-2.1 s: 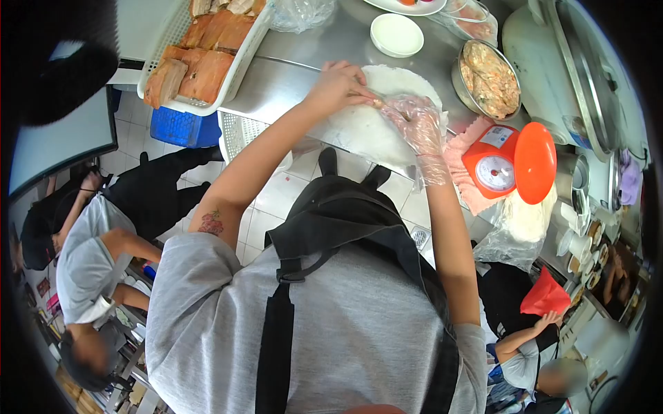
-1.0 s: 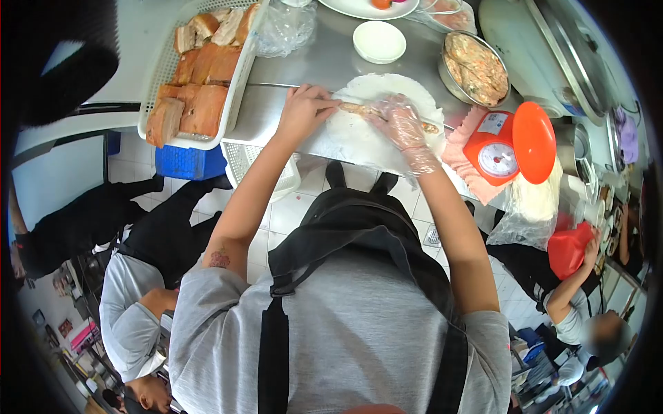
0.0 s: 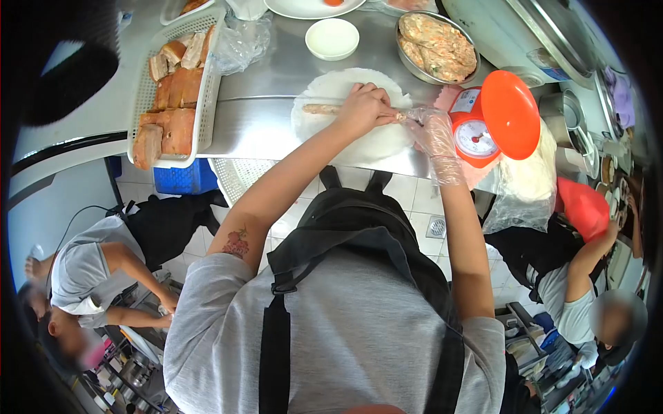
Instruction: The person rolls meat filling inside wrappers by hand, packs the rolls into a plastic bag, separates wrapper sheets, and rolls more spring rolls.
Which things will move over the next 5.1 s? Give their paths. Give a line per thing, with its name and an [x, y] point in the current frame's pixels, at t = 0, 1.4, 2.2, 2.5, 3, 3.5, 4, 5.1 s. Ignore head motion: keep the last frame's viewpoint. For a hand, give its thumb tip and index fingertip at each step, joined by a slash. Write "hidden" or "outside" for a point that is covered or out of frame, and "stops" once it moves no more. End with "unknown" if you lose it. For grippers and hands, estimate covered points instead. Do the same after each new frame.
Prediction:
spring roll (white wrapper with meat filling): [352, 114] [331, 112] [335, 117] [345, 103] [336, 96] [339, 105] [337, 109] [347, 112]
left hand: [391, 124]/[397, 114] [293, 121]/[294, 102] [306, 161]/[312, 147] [308, 109]/[315, 94] [306, 104]/[325, 65] [295, 108]/[323, 66] [310, 103]/[323, 68] [333, 118]/[348, 70]
right hand: [402, 121]/[406, 115] [311, 141]/[315, 117] [376, 157]/[365, 143] [385, 118]/[389, 111] [330, 106]/[329, 96] [311, 123]/[310, 107] [294, 134]/[293, 118] [369, 132]/[368, 118]

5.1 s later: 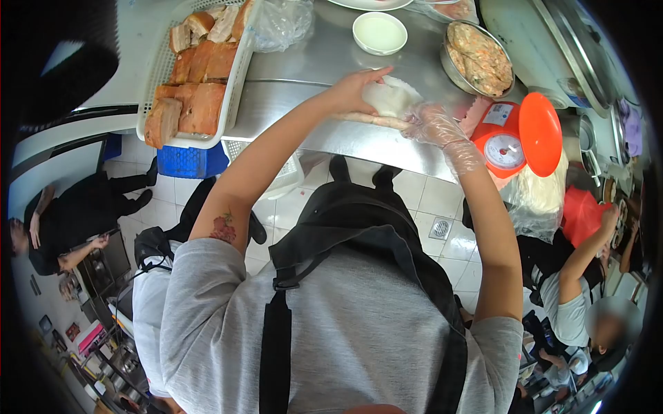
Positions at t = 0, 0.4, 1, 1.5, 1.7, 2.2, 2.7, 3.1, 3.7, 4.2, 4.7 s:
spring roll (white wrapper with meat filling): [387, 110] [388, 112] [384, 112] [384, 114] [382, 113] [390, 110] [385, 113] [371, 114] [382, 116] [382, 109] [383, 116]
left hand: [374, 113]/[394, 67] [371, 114]/[396, 72] [377, 90]/[390, 74] [374, 94]/[389, 78] [372, 103]/[388, 85] [365, 95]/[372, 69] [355, 118]/[357, 95] [327, 125]/[327, 109] [337, 112]/[354, 94] [375, 126]/[381, 109] [372, 124]/[381, 101]
right hand: [408, 132]/[406, 118] [392, 134]/[388, 120] [355, 126]/[353, 104] [350, 123]/[346, 110] [394, 131]/[395, 114] [357, 131]/[353, 111] [425, 140]/[427, 128] [382, 131]/[381, 120] [418, 132]/[429, 129] [388, 125]/[391, 118] [436, 144]/[445, 127]

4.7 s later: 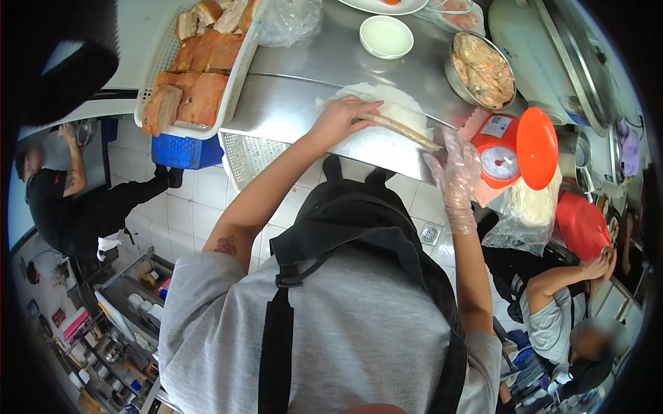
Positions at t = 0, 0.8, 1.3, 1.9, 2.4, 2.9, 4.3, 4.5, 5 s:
spring roll (white wrapper with meat filling): [383, 119] [381, 112] [372, 110] [371, 111] [373, 113] [368, 110] stops
left hand: [371, 126]/[382, 104] [368, 118]/[379, 90] [358, 112]/[371, 87] [358, 114]/[368, 98] [357, 114]/[366, 100] [347, 116]/[363, 105] [343, 117]/[356, 108] stops
right hand: [433, 151]/[444, 135] [395, 118]/[391, 107] [376, 122]/[373, 112] [376, 121]/[375, 110] [421, 141]/[436, 119] [374, 64]/[392, 23] [401, 154]/[384, 104] [411, 162]/[394, 115] [377, 136]/[359, 90]

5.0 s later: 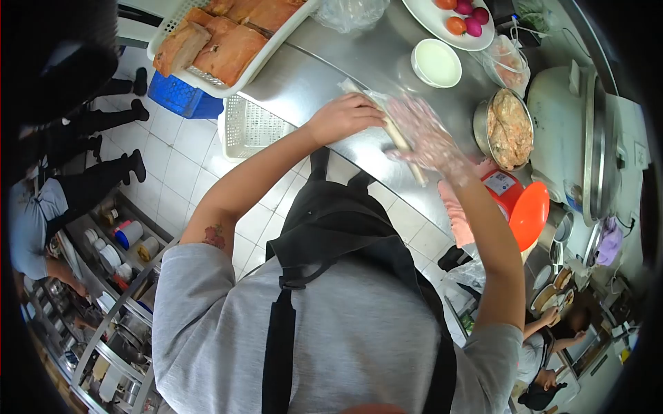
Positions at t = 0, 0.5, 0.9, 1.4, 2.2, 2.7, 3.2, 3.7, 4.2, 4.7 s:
left hand: [368, 127]/[383, 122] [367, 126]/[381, 121] [368, 126]/[387, 122] [367, 126]/[387, 122] [368, 127]/[387, 122] [368, 125]/[388, 122] [369, 125]/[387, 122] [366, 127]/[389, 122] [375, 128]/[389, 124] [381, 133]/[396, 127]
right hand: [390, 154]/[392, 104] [413, 186]/[417, 139] [422, 156]/[436, 114] [423, 93]/[449, 64] [408, 176]/[421, 127] [413, 169]/[415, 123] [403, 167]/[400, 121] [408, 173]/[414, 126] [405, 188]/[412, 140] [385, 161]/[405, 123]

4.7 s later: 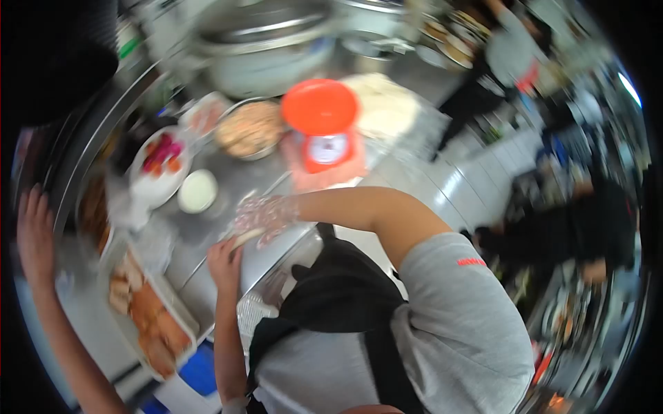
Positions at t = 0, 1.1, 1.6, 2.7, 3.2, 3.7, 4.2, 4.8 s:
spring roll (white wrapper with meat filling): [243, 238] [256, 229] [237, 233] [244, 229] [239, 234] [236, 228] [235, 223] [241, 214]
left hand: [240, 249]/[235, 238] [236, 240]/[234, 235] [235, 237]/[233, 224] [238, 235]/[235, 223] [244, 242]/[236, 223] [236, 231]/[230, 216] [242, 228]/[232, 211] [250, 218]/[243, 203]
right hand: [263, 249]/[239, 226] [288, 226]/[286, 217] [253, 234]/[251, 229] [264, 231]/[247, 221] [253, 227]/[249, 222] [250, 228]/[241, 225] [246, 213]/[244, 210] [261, 206]/[247, 204]

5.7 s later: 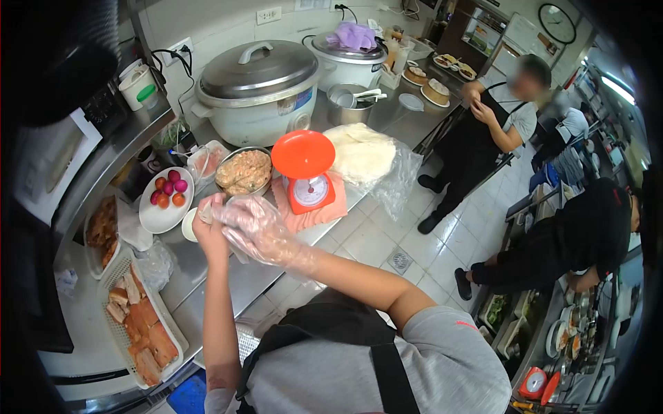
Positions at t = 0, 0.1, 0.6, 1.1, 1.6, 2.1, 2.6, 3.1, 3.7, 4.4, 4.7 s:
spring roll (white wrapper with meat filling): [207, 215] [211, 211] [288, 209] [288, 238] [288, 270] [287, 265] hidden hidden hidden hidden hidden
left hand: [217, 200]/[222, 199] [222, 194]/[229, 205] [293, 197]/[290, 214] [309, 233]/[308, 231] [302, 256]/[297, 266] [305, 255]/[299, 258] [355, 245]/[349, 227] [390, 236]/[388, 236] [395, 255]/[399, 245] [375, 238]/[377, 232] [385, 232]/[387, 232]
right hand: [232, 233]/[218, 209] [238, 238]/[222, 214] [306, 236]/[300, 205] [315, 254]/[309, 240] [306, 283]/[298, 273] [301, 268]/[294, 256] [352, 237]/[349, 235] [400, 238]/[399, 229] [399, 247]/[396, 235] [387, 233]/[382, 217] [381, 234]/[373, 218]

